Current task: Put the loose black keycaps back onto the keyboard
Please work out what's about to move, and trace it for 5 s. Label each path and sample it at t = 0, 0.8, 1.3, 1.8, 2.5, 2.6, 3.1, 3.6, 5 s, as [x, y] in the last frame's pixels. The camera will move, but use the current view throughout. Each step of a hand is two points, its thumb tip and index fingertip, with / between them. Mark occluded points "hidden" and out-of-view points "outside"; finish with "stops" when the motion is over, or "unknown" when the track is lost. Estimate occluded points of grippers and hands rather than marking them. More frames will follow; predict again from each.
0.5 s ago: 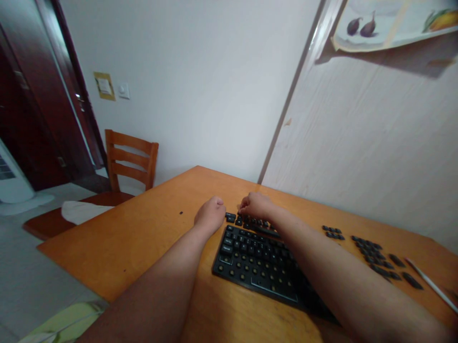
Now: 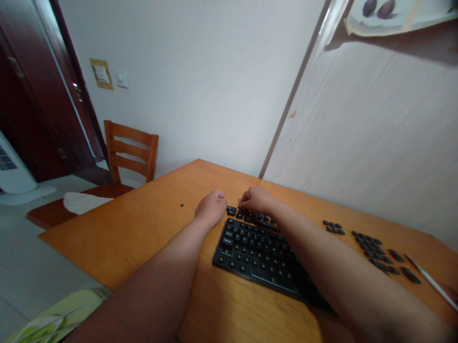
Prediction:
small black keycap: [240, 206] [240, 205] [239, 205] [240, 205] [241, 206] [241, 203] [243, 232] hidden hidden
right hand: [241, 207]/[242, 206] [243, 206]/[243, 205] [241, 207]/[241, 205] [242, 208]/[241, 207] [242, 207]/[243, 207] [243, 206]/[243, 206] [245, 235]/[244, 234] [241, 248]/[242, 247] [235, 246]/[237, 248]

